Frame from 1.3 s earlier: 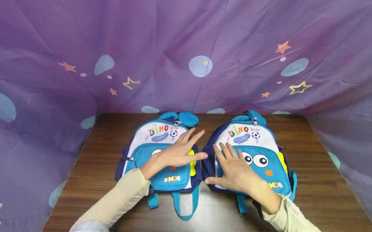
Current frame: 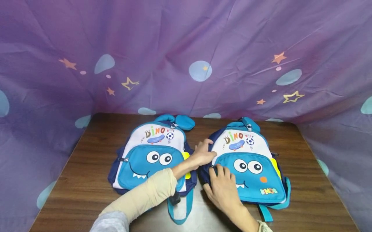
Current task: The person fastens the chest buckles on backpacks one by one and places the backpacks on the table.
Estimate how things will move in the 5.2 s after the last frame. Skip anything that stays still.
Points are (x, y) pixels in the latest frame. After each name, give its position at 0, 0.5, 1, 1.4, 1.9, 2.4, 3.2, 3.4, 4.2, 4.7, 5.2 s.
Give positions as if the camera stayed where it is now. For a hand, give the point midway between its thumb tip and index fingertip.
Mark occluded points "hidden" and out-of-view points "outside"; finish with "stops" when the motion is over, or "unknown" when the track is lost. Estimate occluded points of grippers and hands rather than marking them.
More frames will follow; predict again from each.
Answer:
blue dinosaur backpack: (244, 163) (245, 163) (245, 161) (246, 161) (249, 162) (251, 162) (251, 159) (252, 160) (249, 159) (253, 161) (254, 159)
left hand: (219, 147) (219, 147) (221, 144) (226, 141) (225, 150) (228, 152) (243, 147) (243, 149) (250, 137) (253, 134) (256, 131)
right hand: (214, 176) (218, 170) (219, 173) (230, 171) (236, 171) (235, 171) (254, 166) (254, 164) (266, 156) (277, 160) (279, 164)

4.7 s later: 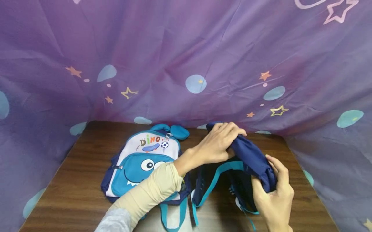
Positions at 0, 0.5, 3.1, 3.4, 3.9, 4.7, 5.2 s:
blue dinosaur backpack: (244, 167) (244, 166) (255, 161) (257, 162) (260, 157) (257, 156) (252, 159)
left hand: (243, 141) (246, 138) (222, 175) (225, 173) (222, 166) (217, 152) (217, 150)
right hand: (265, 164) (267, 168) (286, 147) (288, 147) (301, 150) (303, 160) (293, 164)

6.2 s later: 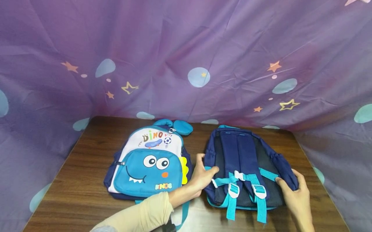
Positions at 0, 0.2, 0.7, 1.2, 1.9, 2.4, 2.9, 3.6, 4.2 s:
left hand: (218, 161) (218, 160) (217, 161) (220, 158) (223, 179) (234, 169) (242, 160) (253, 160) (253, 162)
right hand: (286, 172) (284, 169) (281, 170) (281, 172) (246, 176) (253, 172) (262, 164) (259, 162) (256, 163)

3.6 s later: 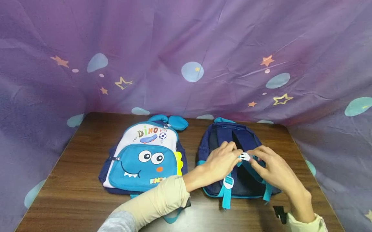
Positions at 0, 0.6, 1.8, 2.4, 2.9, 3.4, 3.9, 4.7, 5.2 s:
left hand: (246, 155) (246, 156) (242, 169) (238, 172) (233, 161) (176, 151) (118, 147) (120, 143) (125, 140)
right hand: (252, 156) (249, 157) (244, 169) (240, 172) (233, 163) (191, 165) (123, 184) (129, 169) (124, 169)

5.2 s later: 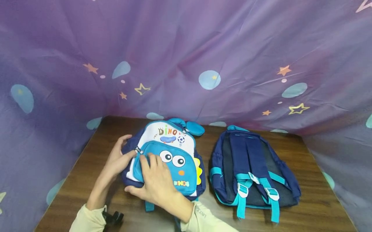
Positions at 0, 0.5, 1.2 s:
left hand: (141, 143) (144, 132) unknown
right hand: (140, 171) (154, 154) unknown

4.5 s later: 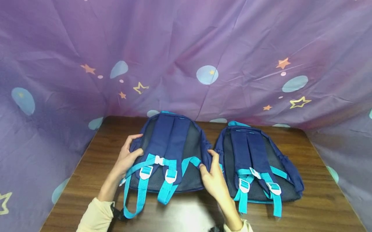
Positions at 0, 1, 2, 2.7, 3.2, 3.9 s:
left hand: (149, 143) (151, 150) (135, 179) (137, 157) (164, 148) (169, 159)
right hand: (211, 156) (203, 162) (171, 167) (173, 161) (182, 157) (179, 158)

